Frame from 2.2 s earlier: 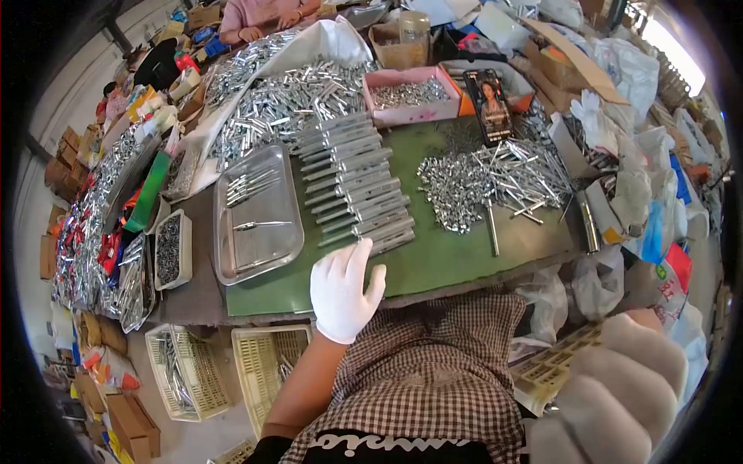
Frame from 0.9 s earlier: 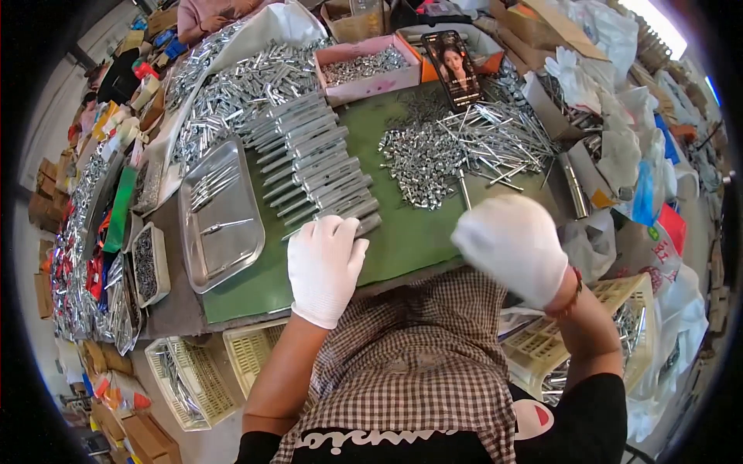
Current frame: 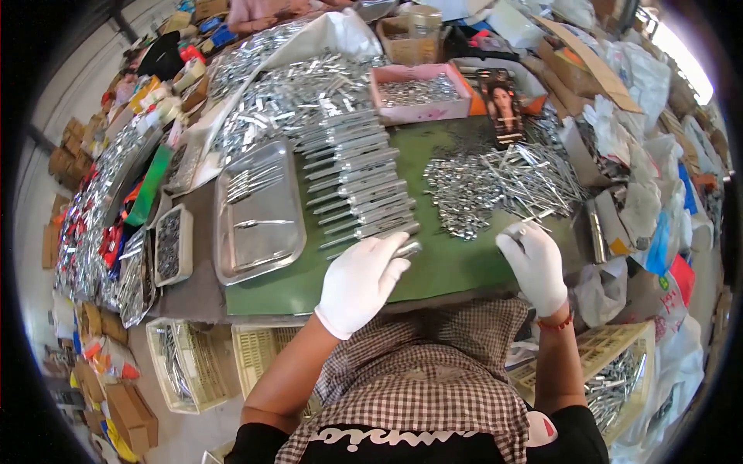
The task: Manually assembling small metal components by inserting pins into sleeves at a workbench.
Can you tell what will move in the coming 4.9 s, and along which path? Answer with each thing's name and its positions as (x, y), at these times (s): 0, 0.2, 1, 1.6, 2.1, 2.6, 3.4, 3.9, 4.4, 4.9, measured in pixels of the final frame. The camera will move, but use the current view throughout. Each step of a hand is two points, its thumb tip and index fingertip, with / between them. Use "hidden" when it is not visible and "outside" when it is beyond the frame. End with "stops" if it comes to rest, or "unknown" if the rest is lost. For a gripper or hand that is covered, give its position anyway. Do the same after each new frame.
slim metal rod tool: (518, 237) (510, 253) (480, 265) (491, 254) (501, 246) (485, 243) (461, 272) (471, 268) (482, 243) (480, 248)
metal sleeve with pin: (402, 251) (405, 256) (439, 280) (444, 274) (446, 272) (447, 273) (442, 275) (445, 275) (448, 268) (442, 274)
left hand: (405, 266)/(403, 233) (408, 269)/(405, 248) (426, 287)/(442, 274) (430, 282)/(438, 271) (430, 281)/(438, 272) (430, 282)/(438, 271) (432, 283)/(436, 271) (436, 284)/(444, 265) (431, 284)/(441, 264) (431, 284)/(434, 273)
right hand: (505, 239)/(507, 240) (497, 257)/(482, 262) (463, 273)/(461, 277) (478, 258)/(481, 248) (479, 245)/(488, 244) (476, 245)/(484, 241) (455, 275)/(457, 269) (457, 273)/(469, 269) (468, 246)/(468, 251) (489, 223)/(468, 259)

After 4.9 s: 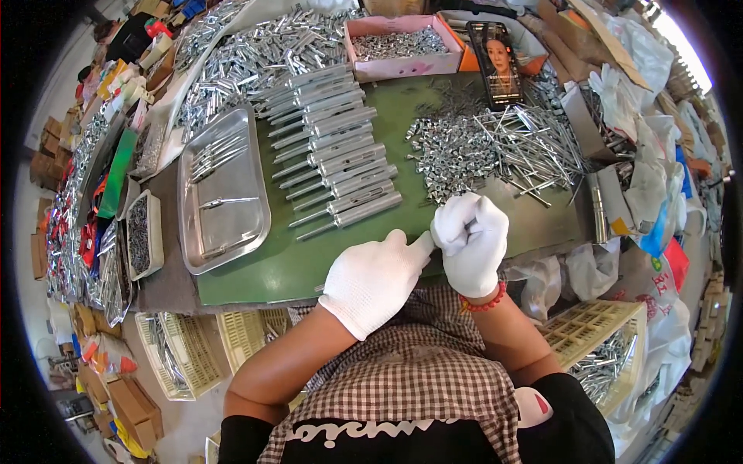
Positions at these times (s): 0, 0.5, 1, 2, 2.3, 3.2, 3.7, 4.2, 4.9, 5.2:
slim metal rod tool: (470, 226) (495, 222) (468, 214) (463, 224) (458, 236) (458, 221) (432, 253) (401, 202) (466, 209) (498, 210)
metal sleeve with pin: (425, 252) (321, 301) hidden hidden hidden hidden hidden hidden hidden hidden
metal sleeve with pin: (367, 210) (367, 210) (373, 208) (420, 251) (419, 254) (421, 246) (421, 253) (417, 250) (411, 246) (439, 248)
left hand: (413, 262)/(416, 249) (327, 312)/(317, 301) (364, 238)/(361, 216) (409, 271)/(407, 237) (405, 265)/(413, 242) (399, 258)/(408, 245) (402, 257)/(410, 242) (401, 262)/(404, 253) (392, 259)/(400, 245) (416, 259)/(425, 247)
right hand: (480, 195)/(454, 236) (513, 191)/(489, 234) (455, 221)/(437, 227) (450, 229)/(431, 227) (443, 241)/(446, 248) (446, 225)/(440, 211) (434, 253)/(435, 246) (390, 206)/(405, 176) (450, 209)/(456, 194) (488, 208)/(487, 201)

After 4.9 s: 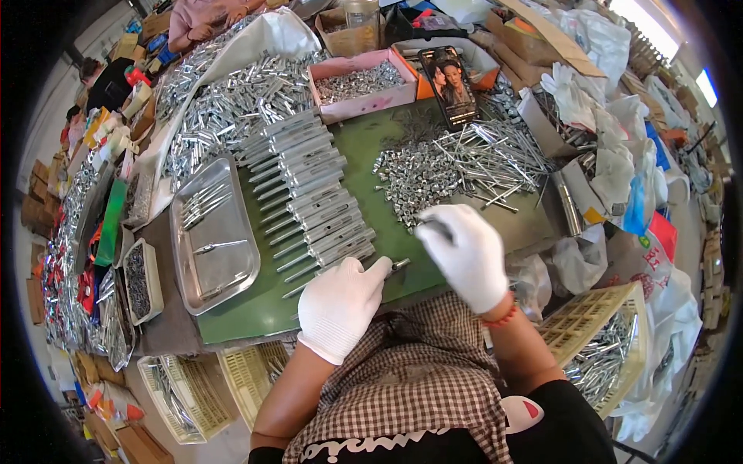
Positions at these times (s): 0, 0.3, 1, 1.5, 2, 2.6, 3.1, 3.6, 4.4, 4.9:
slim metal rod tool: (438, 229) (469, 224) (459, 226) (459, 236) (463, 241) (437, 264) (456, 226) (455, 248) (439, 231) (437, 247)
metal sleeve with pin: (391, 269) (416, 268) (416, 269) (416, 266) (415, 267) (416, 270) (420, 267) (339, 310) hidden hidden
metal sleeve with pin: (347, 259) (347, 259) (347, 259) (347, 259) (347, 259) (347, 259) (347, 259) (347, 259) (350, 262) (378, 260)
left hand: (377, 284)/(382, 270) (398, 281)/(405, 268) (400, 281)/(406, 267) (399, 281)/(405, 266) (398, 281)/(405, 268) (403, 281)/(410, 266) (405, 282)/(412, 262) (408, 279)/(405, 274) (351, 284)/(345, 265) (373, 280)/(366, 256)
right hand: (422, 230)/(427, 216) (459, 224)/(458, 218) (454, 224)/(462, 223) (458, 238)/(464, 233) (453, 248)/(452, 241) (428, 270)/(430, 263) (464, 200)/(439, 238) (465, 218)/(443, 259) (436, 233)/(420, 236) (427, 248)/(410, 239)

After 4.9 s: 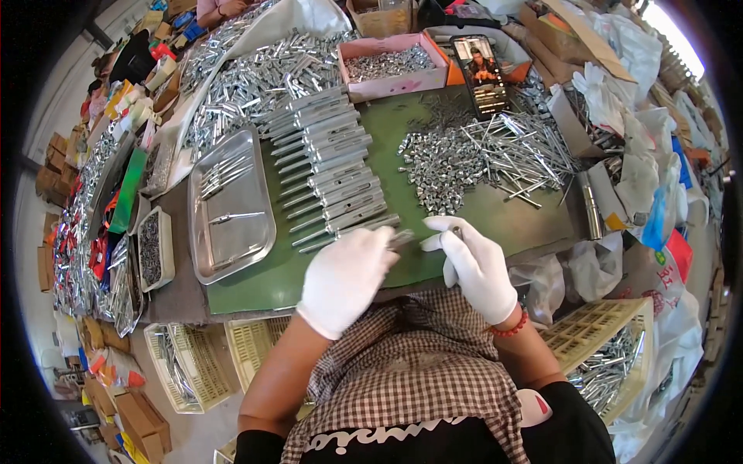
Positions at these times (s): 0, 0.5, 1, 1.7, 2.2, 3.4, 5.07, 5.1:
slim metal rod tool: (457, 234) (457, 247) (468, 245) (478, 205) (464, 201) (483, 222) (475, 237) (474, 224)
metal sleeve with pin: (397, 240) (420, 258) (428, 260) (438, 250) stops
left hand: (389, 262)/(385, 237) (408, 273)/(416, 244) (410, 272)/(425, 252) (416, 264)/(425, 251) (414, 265)/(425, 250) (417, 270)/(425, 258) (423, 272)/(431, 250) (424, 272)/(431, 250)
right hand: (448, 235)/(431, 224) (441, 251)/(440, 251) (449, 250)/(455, 259) (466, 204)/(474, 201) (458, 202)/(465, 202) (466, 221)/(467, 212) (461, 237)/(458, 234) (472, 225)/(461, 230)

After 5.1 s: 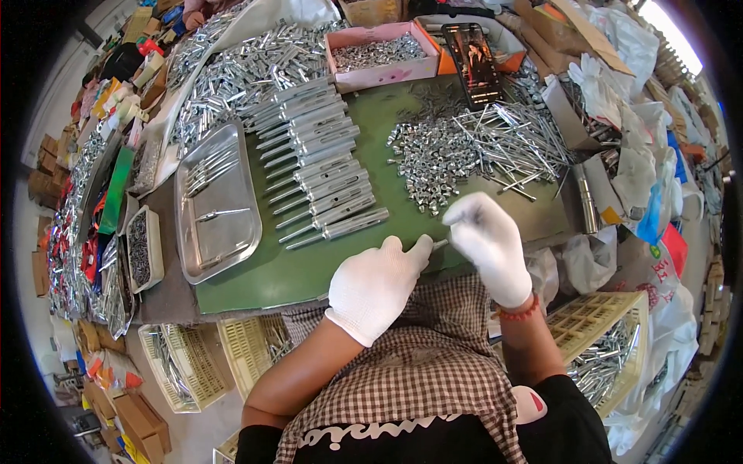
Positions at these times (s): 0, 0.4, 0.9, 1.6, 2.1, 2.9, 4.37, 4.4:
slim metal rod tool: (467, 218) (472, 219) (488, 224) (462, 220) (454, 229) (457, 237) (472, 204) (471, 199)
metal sleeve with pin: (433, 246) (430, 251) (416, 262) hidden hidden hidden hidden hidden
metal sleeve with pin: (354, 224) (354, 224) (354, 224) (374, 221) (425, 248) (423, 252) (426, 248) (427, 247)
left hand: (415, 266)/(422, 244) (418, 267)/(421, 251) (408, 276)/(395, 271) (364, 236)/(358, 220) (406, 267)/(402, 241) (403, 264)/(418, 246) (408, 261)/(415, 248) (408, 260)/(415, 248)
right hand: (465, 218)/(453, 224) (476, 196)/(445, 228) (507, 202)/(479, 239) (454, 223)/(441, 221) (443, 232)/(425, 229) (440, 242)/(448, 249) (454, 211)/(462, 208) (456, 203)/(464, 201)

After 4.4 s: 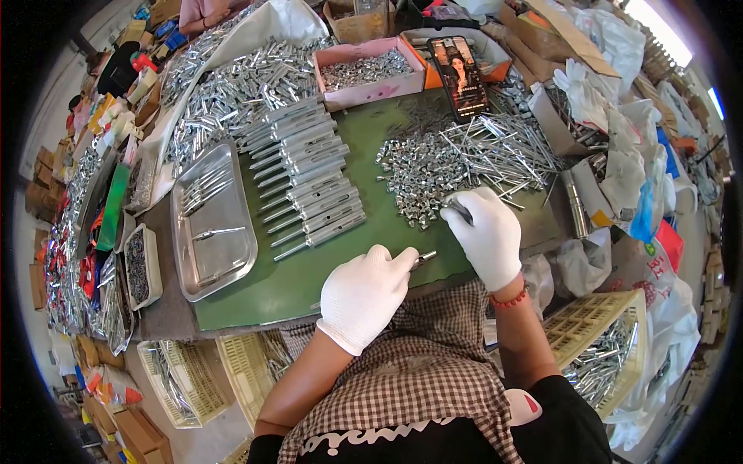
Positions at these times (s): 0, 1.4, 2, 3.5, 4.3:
slim metal rod tool: (460, 211) (438, 261) (462, 235) (471, 224) (461, 234)
metal sleeve with pin: (418, 260) (417, 263) (421, 257) (268, 343) hidden
metal sleeve with pin: (336, 229) (336, 229) (336, 229) (336, 229) (355, 228)
left hand: (400, 274)/(406, 261) (401, 275)/(410, 256) (404, 274)/(412, 253) (271, 350)/(263, 346) (344, 243)/(340, 230)
right hand: (445, 216)/(453, 213) (431, 265)/(433, 261) (447, 219)/(434, 231) (477, 207)/(467, 223) (444, 237)/(423, 225)

